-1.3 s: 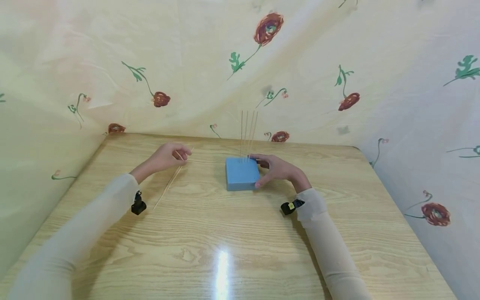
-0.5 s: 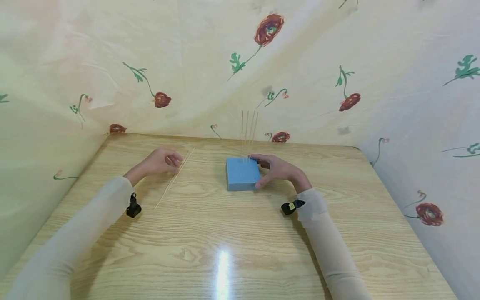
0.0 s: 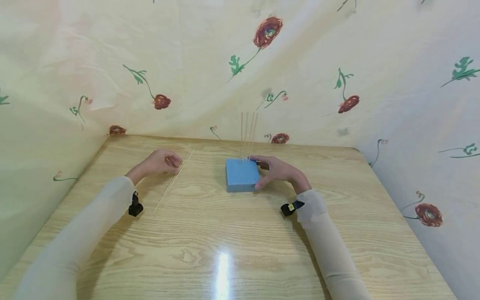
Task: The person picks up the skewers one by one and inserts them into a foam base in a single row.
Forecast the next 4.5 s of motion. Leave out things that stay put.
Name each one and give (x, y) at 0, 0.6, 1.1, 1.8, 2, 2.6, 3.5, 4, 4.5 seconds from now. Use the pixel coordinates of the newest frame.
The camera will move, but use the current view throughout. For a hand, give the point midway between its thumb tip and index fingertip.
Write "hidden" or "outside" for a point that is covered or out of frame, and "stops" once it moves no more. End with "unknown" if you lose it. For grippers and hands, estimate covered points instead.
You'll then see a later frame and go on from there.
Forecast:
thin wooden skewer: (173, 172) (172, 172) (170, 173) (169, 171) (169, 171) (169, 170) (171, 167) (173, 161) (174, 160)
left hand: (187, 168) (186, 169) (183, 169) (181, 169) (181, 169) (181, 170) (180, 167) (181, 162) (183, 159)

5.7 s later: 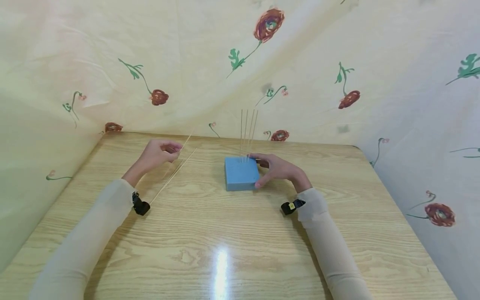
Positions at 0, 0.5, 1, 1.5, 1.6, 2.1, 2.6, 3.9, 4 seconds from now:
thin wooden skewer: (175, 157) (182, 156) (192, 153) (212, 144) (215, 142) (227, 130) (233, 125) (237, 130) (237, 130)
left hand: (188, 151) (196, 149) (208, 146) (222, 142) (224, 141) (235, 134) (241, 131) (245, 135) (245, 136)

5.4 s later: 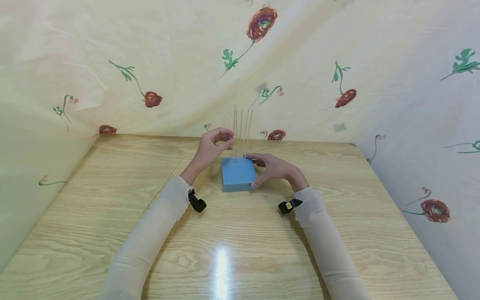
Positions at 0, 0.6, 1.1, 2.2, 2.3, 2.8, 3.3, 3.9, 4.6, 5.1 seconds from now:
left hand: (241, 138) (240, 141) (240, 141) (240, 141) (240, 140) (238, 141) (230, 144) (209, 153) (187, 163) (179, 170)

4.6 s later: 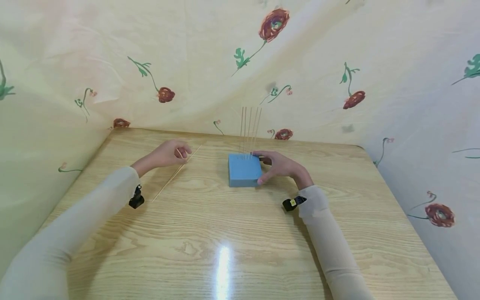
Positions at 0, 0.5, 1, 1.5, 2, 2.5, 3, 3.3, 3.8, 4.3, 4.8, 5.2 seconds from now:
thin wooden skewer: (173, 177) (173, 177) (173, 176) (172, 176) (167, 174) (165, 174) (165, 172) (165, 172) (166, 170) (168, 170) (171, 169) (177, 165)
left hand: (196, 157) (188, 164) (186, 169) (185, 169) (182, 169) (178, 171) (177, 170) (177, 170) (177, 169) (178, 168) (181, 167) (186, 164)

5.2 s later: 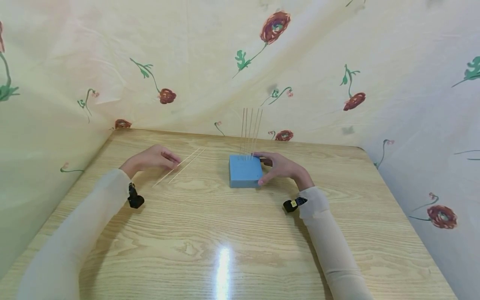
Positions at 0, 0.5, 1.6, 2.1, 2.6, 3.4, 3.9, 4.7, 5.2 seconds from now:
thin wooden skewer: (178, 166) (184, 162) (199, 139) (215, 134) (227, 130) (236, 131) stops
left hand: (187, 164) (192, 159) (206, 141) (222, 138) (235, 134) (244, 133) stops

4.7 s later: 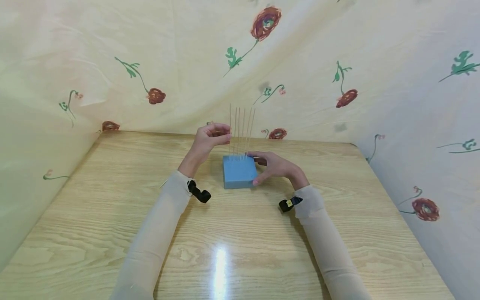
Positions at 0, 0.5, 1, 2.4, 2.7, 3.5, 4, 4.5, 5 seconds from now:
left hand: (238, 133) (240, 133) (240, 134) (240, 136) (240, 136) (239, 135) (238, 137) (231, 138) (210, 147)

